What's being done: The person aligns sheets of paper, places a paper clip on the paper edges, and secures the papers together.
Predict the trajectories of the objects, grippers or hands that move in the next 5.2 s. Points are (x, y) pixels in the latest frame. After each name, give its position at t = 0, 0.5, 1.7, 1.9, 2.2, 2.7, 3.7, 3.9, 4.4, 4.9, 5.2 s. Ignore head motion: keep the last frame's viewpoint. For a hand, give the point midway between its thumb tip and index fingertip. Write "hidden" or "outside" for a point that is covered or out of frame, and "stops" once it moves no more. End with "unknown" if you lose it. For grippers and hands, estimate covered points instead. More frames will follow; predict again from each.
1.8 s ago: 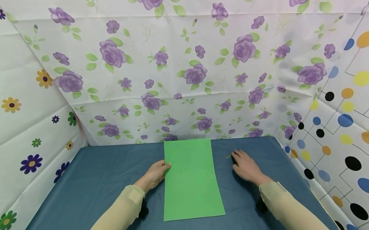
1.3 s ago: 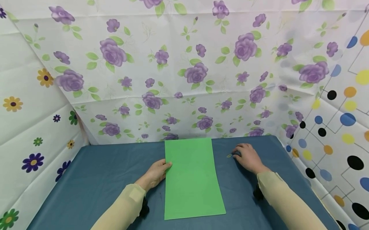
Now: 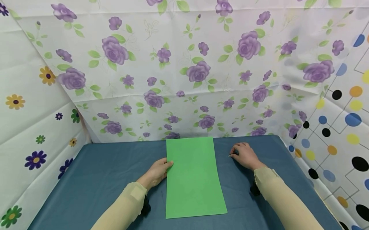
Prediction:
small yellow paper clip: (230, 155) (230, 156) hidden hidden hidden (232, 146) (223, 140) (220, 138) (213, 132) (202, 130) (193, 132)
right hand: (227, 155) (228, 155) (229, 151) (229, 150) (229, 150) (228, 146) (221, 137) (218, 134) (211, 129) (200, 127) (190, 128)

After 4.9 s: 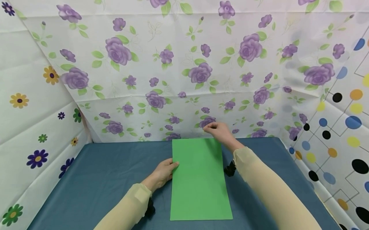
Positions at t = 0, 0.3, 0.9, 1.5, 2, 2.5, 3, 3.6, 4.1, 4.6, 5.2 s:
small yellow paper clip: (203, 131) (194, 133) (184, 134) (180, 136) stops
right hand: (201, 128) (192, 129) (181, 130) (178, 133) (178, 134) (177, 135) (177, 136) (181, 135) (182, 136) (181, 138) (181, 139)

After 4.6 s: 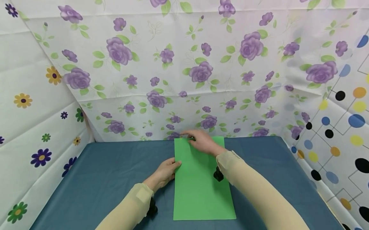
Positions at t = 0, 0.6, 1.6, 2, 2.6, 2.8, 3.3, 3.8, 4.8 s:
right hand: (182, 137) (182, 138) (183, 139) (183, 138) (208, 129) (217, 131) (222, 145) (217, 161) (217, 165)

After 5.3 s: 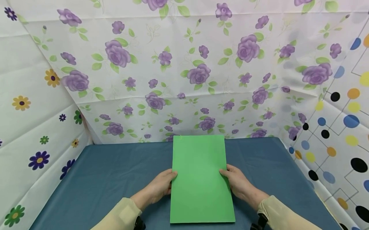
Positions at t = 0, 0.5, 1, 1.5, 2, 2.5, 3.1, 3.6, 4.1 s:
stack of green paper sheets: (201, 178) (199, 178) (196, 176) (195, 176) (194, 175) (193, 173) (193, 175) (193, 177) hidden
small yellow paper clip: (180, 138) (178, 141) (176, 143) (176, 146) (176, 145) (176, 145) (176, 148) (175, 148) hidden
left hand: (177, 169) (177, 170) (174, 169) (174, 171) (172, 172) (171, 171) (169, 173) (168, 176) unknown

